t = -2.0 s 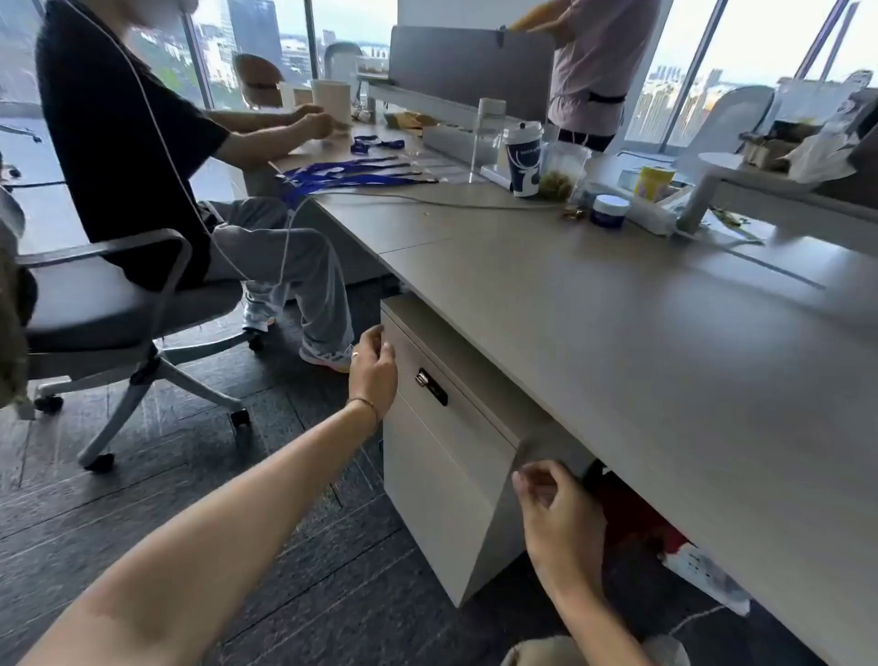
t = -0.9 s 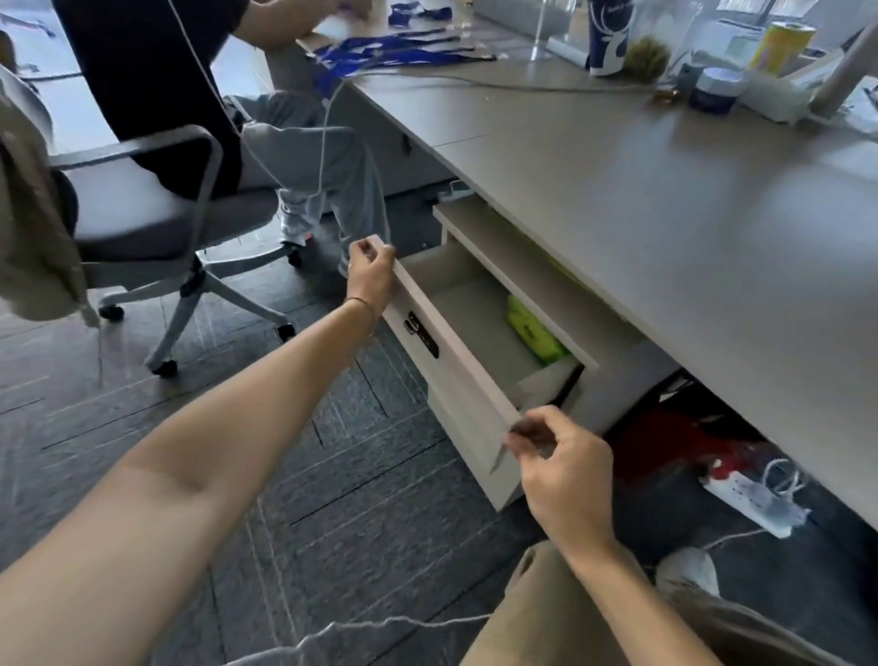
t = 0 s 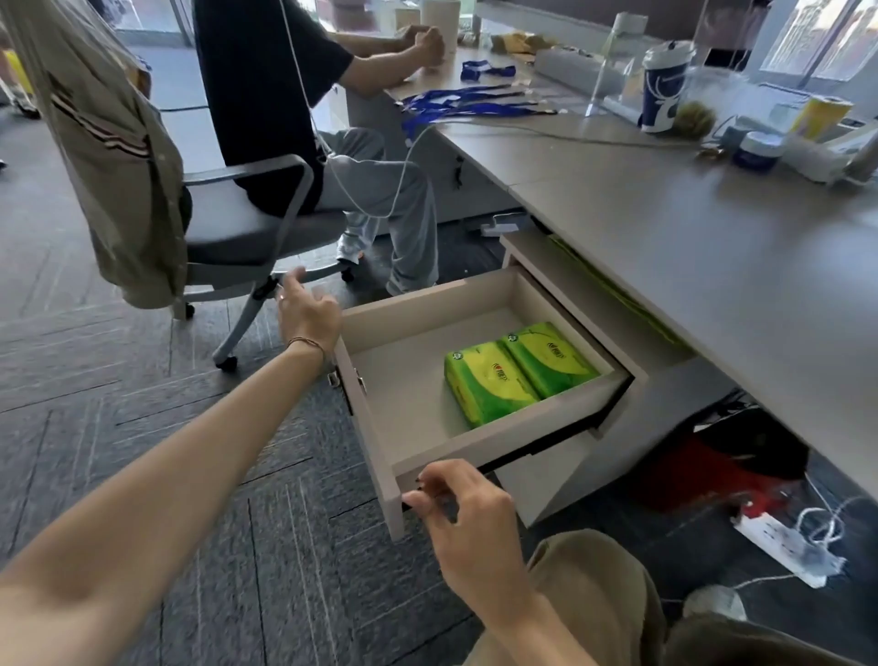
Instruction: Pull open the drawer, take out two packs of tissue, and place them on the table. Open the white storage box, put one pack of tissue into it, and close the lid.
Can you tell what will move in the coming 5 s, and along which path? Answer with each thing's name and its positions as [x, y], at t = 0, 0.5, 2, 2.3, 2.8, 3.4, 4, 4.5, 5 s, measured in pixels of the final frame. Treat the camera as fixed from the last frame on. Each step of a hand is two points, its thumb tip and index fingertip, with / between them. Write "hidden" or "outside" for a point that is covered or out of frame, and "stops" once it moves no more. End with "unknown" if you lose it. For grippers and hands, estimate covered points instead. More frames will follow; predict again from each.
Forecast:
green tissue pack: [549, 358] [564, 325] [556, 332] [665, 310] outside outside outside stops
green tissue pack: [490, 383] [500, 380] [457, 403] [476, 336] [711, 215] [738, 263] [692, 247] stops
left hand: [322, 294]/[311, 276] [478, 400]/[537, 382] [428, 416]/[477, 362] [487, 378]/[471, 297] [780, 241]/[754, 124] [829, 269]/[797, 194] outside outside outside
right hand: [407, 486]/[420, 486] [552, 358]/[544, 343] [524, 373]/[563, 324] [606, 357]/[660, 289] outside outside outside outside outside

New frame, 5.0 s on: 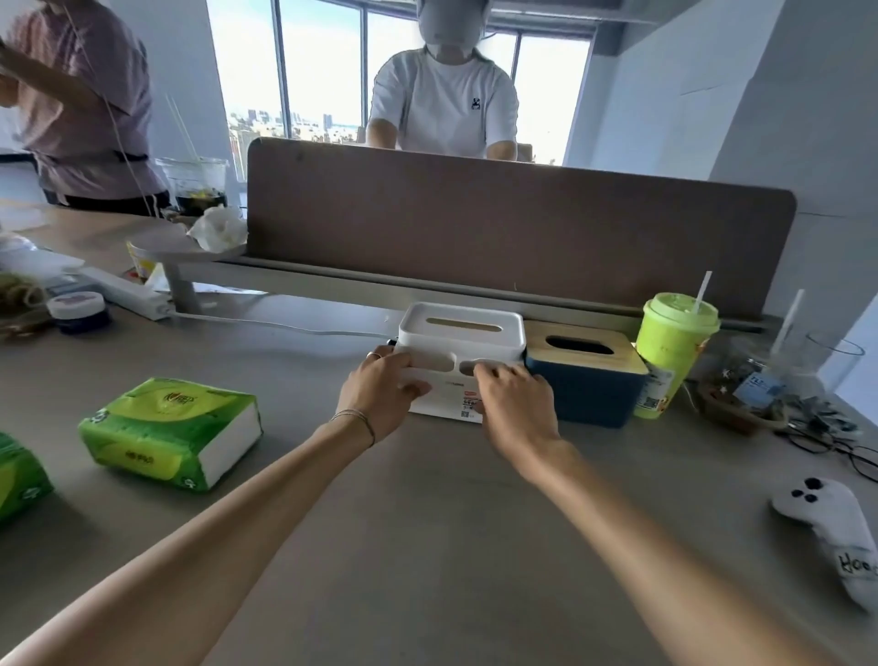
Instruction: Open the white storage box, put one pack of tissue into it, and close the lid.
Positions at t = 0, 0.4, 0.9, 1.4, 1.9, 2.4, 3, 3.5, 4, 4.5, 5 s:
white storage box: [453, 380] [440, 411] [414, 495] [420, 490] stops
white slotted box lid: [460, 336] [448, 352] [429, 401] [429, 399] [431, 397] [431, 391] [545, 393] [627, 488] [608, 482] [653, 499] [653, 499]
left hand: [425, 384]/[417, 372] [403, 417]/[386, 412] [369, 510]/[353, 499] [401, 504]/[404, 479] [401, 510]/[400, 490] [396, 486]/[397, 480] [568, 478]/[558, 482] [685, 591]/[685, 582] [672, 623]/[679, 596] [501, 528]/[492, 436] [240, 451]/[241, 375]
right hand: [497, 404]/[483, 373] [483, 449]/[483, 421] [473, 549]/[466, 516] [448, 518]/[451, 501] [452, 522]/[451, 502] [442, 497]/[439, 484] [628, 494]/[625, 483] [755, 620]/[747, 596] [738, 636]/[727, 611] [547, 524]/[548, 454] [275, 458]/[272, 380]

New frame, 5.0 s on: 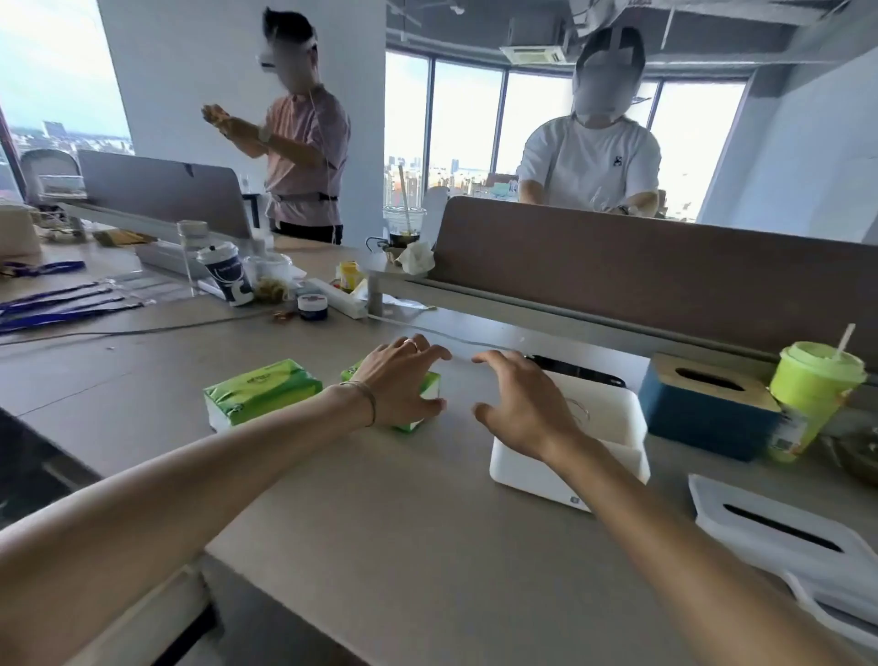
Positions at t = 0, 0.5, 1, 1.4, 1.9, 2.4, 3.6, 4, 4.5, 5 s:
green tissue pack: [412, 398] [390, 392] [420, 370] [548, 367] [577, 397] [587, 404] [576, 402] stops
white slotted box lid: [785, 547] [785, 547] [785, 547] [785, 547] [785, 547] [785, 547] [743, 536] [706, 473] [600, 402] [562, 409]
left hand: [449, 400]/[448, 353] [395, 357]/[393, 349] [411, 341]/[416, 328] [530, 343]/[536, 326] [569, 376]/[565, 363] [584, 398]/[577, 382] [761, 543]/[777, 516] [737, 486]/[748, 451] [598, 410]/[611, 383] [550, 407]/[560, 389]
right hand: [475, 405]/[475, 356] [391, 405]/[418, 356] [422, 385]/[433, 338] [556, 391]/[565, 332] [593, 417]/[594, 365] [597, 425]/[602, 375] [843, 561]/[829, 518] [795, 513]/[779, 475] [642, 418]/[638, 392] [591, 419]/[588, 396]

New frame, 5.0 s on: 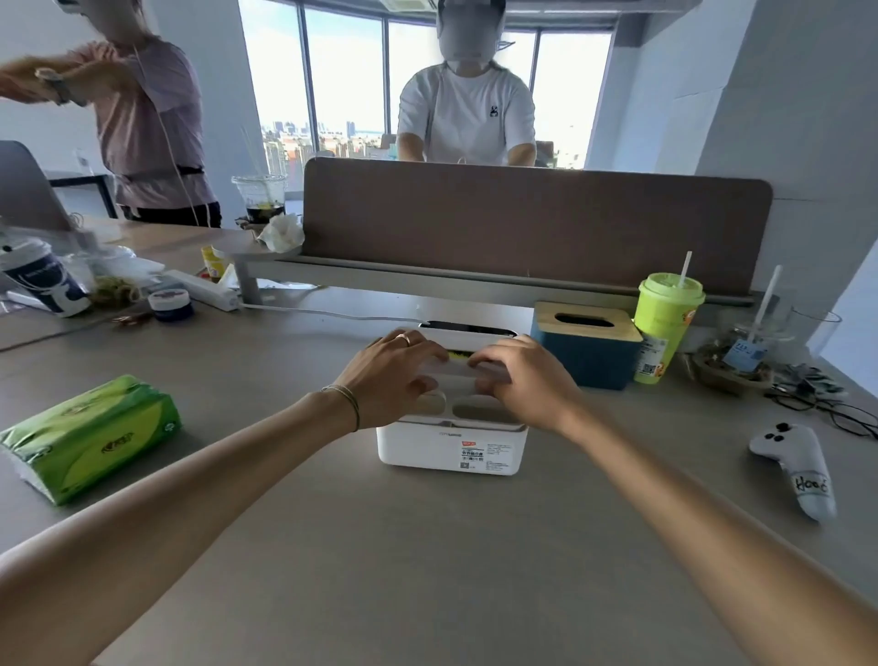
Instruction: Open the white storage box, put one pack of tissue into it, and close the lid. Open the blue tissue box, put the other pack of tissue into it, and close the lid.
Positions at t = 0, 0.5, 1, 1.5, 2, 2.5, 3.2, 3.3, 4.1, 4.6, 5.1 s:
green tissue pack: [458, 358] [458, 358] [458, 358] [458, 358] [447, 356] [339, 288] [324, 289] stops
white storage box: [451, 427] [451, 427] [451, 427] [451, 427] [443, 418] [325, 338] [316, 334] stops
white slotted box lid: [457, 373] [458, 376] [456, 375] [456, 376] [446, 370] [334, 299] [322, 300] stops
blue tissue box: [587, 357] [587, 357] [587, 357] [587, 357] [587, 357] [587, 357] [587, 357] [587, 357] [587, 357] [574, 362] [489, 416]
wooden slotted lid: [586, 321] [586, 321] [586, 321] [586, 321] [586, 321] [586, 321] [586, 321] [586, 321] [586, 321] [577, 322] [490, 366]
left hand: [432, 378]/[442, 357] [439, 373]/[442, 360] [435, 355]/[438, 339] [438, 359]/[444, 335] [401, 366]/[397, 337] [305, 288]/[294, 272] [298, 289]/[292, 272] [320, 292]/[315, 268] [554, 331]/[550, 311] [571, 339]/[559, 318] [476, 415]/[472, 370]
right hand: [474, 383]/[470, 360] [477, 376]/[474, 364] [471, 362]/[479, 335] [470, 365]/[478, 338] [480, 367]/[499, 333] [363, 296]/[393, 272] [345, 295]/[374, 279] [355, 297]/[380, 277] [608, 364]/[627, 328] [594, 360]/[600, 325] [512, 441]/[515, 385]

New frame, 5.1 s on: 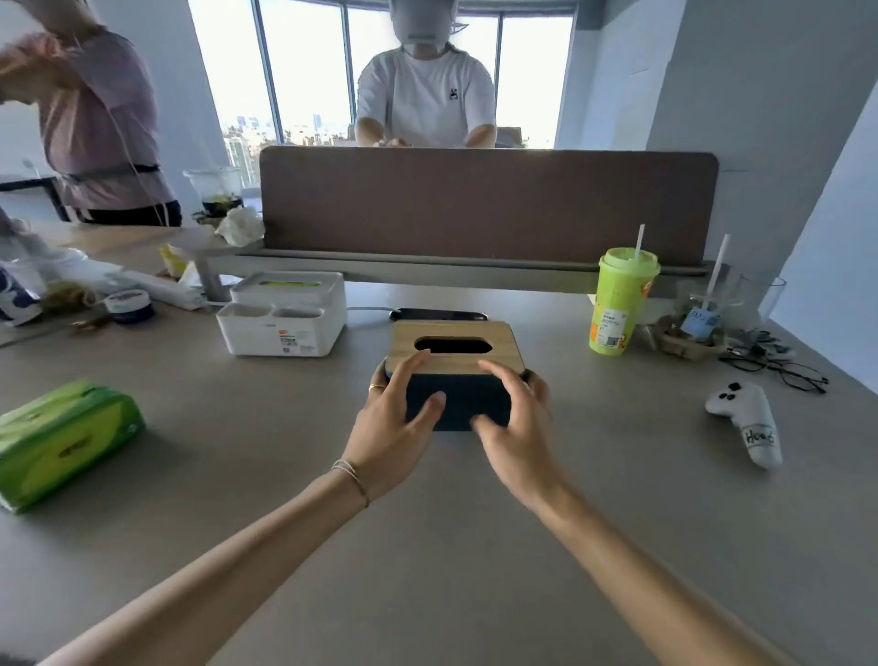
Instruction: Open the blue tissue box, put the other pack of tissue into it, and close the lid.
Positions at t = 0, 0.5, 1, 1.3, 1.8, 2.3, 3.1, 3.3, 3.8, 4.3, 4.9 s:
green tissue pack: [62, 439] [62, 439] [62, 439] [62, 439] [62, 439] [62, 439] [62, 439] [62, 439] [62, 439] [62, 439] [85, 430]
blue tissue box: [456, 395] [421, 433] [421, 433] [417, 435] [424, 417] stops
wooden slotted lid: [454, 346] [422, 378] [425, 375] [425, 370] [433, 336] [600, 392] [630, 466] stops
left hand: [439, 393]/[434, 350] [375, 412]/[364, 370] [371, 357]/[395, 355] [365, 344]/[395, 362] [418, 369]/[411, 302] [610, 457]/[626, 360] [645, 520]/[627, 441] [638, 468]/[627, 400] [486, 377]/[486, 320] [232, 380]/[220, 326] [79, 454]/[42, 400]
right hand: [477, 416]/[477, 362] [448, 429]/[444, 393] [394, 373]/[419, 407] [397, 371]/[418, 402] [426, 345]/[433, 373] [621, 409]/[612, 427] [666, 471]/[643, 425] [662, 452]/[644, 407] [515, 381]/[506, 336] [248, 380]/[236, 335] [119, 412]/[101, 377]

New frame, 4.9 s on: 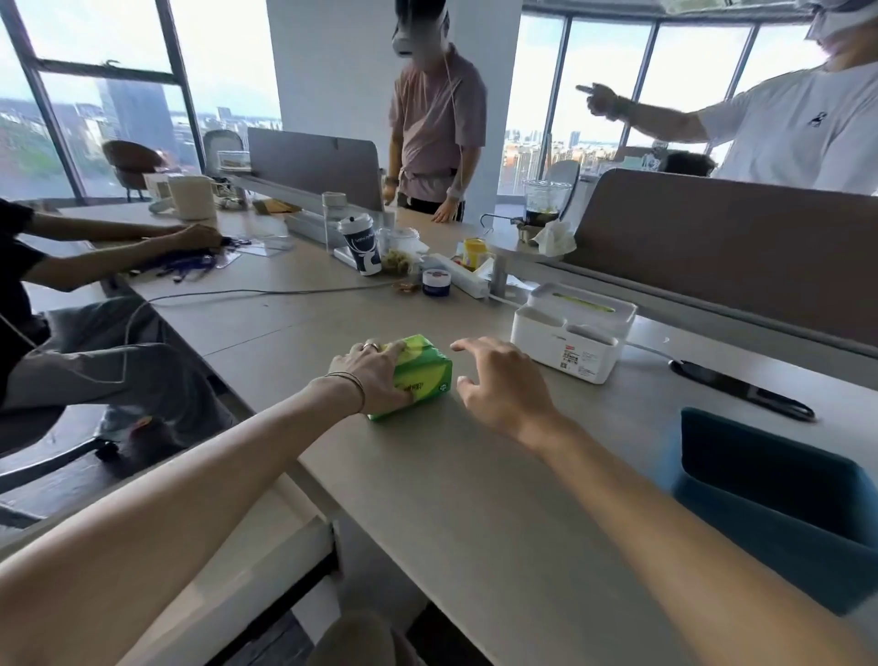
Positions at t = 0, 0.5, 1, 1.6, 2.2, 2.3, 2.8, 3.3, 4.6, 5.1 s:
green tissue pack: [412, 373] [427, 371] [559, 356] [806, 428] [772, 473] [768, 474] [790, 491] [729, 485] [729, 485] hidden
wooden slotted lid: outside outside outside outside outside outside outside outside outside [776, 466]
left hand: [417, 394]/[402, 342] [428, 404]/[424, 330] [550, 393]/[561, 306] [793, 476]/[830, 383] [751, 536]/[784, 439] [750, 531]/[776, 446] [862, 528]/[838, 492] outside outside [753, 507]/[771, 417]
right hand: [465, 378]/[456, 344] [479, 376]/[470, 339] [578, 396]/[582, 316] [829, 496]/[835, 367] [797, 527]/[799, 454] [794, 521]/[795, 465] [877, 479]/[854, 495] outside outside [876, 564]/[822, 422]

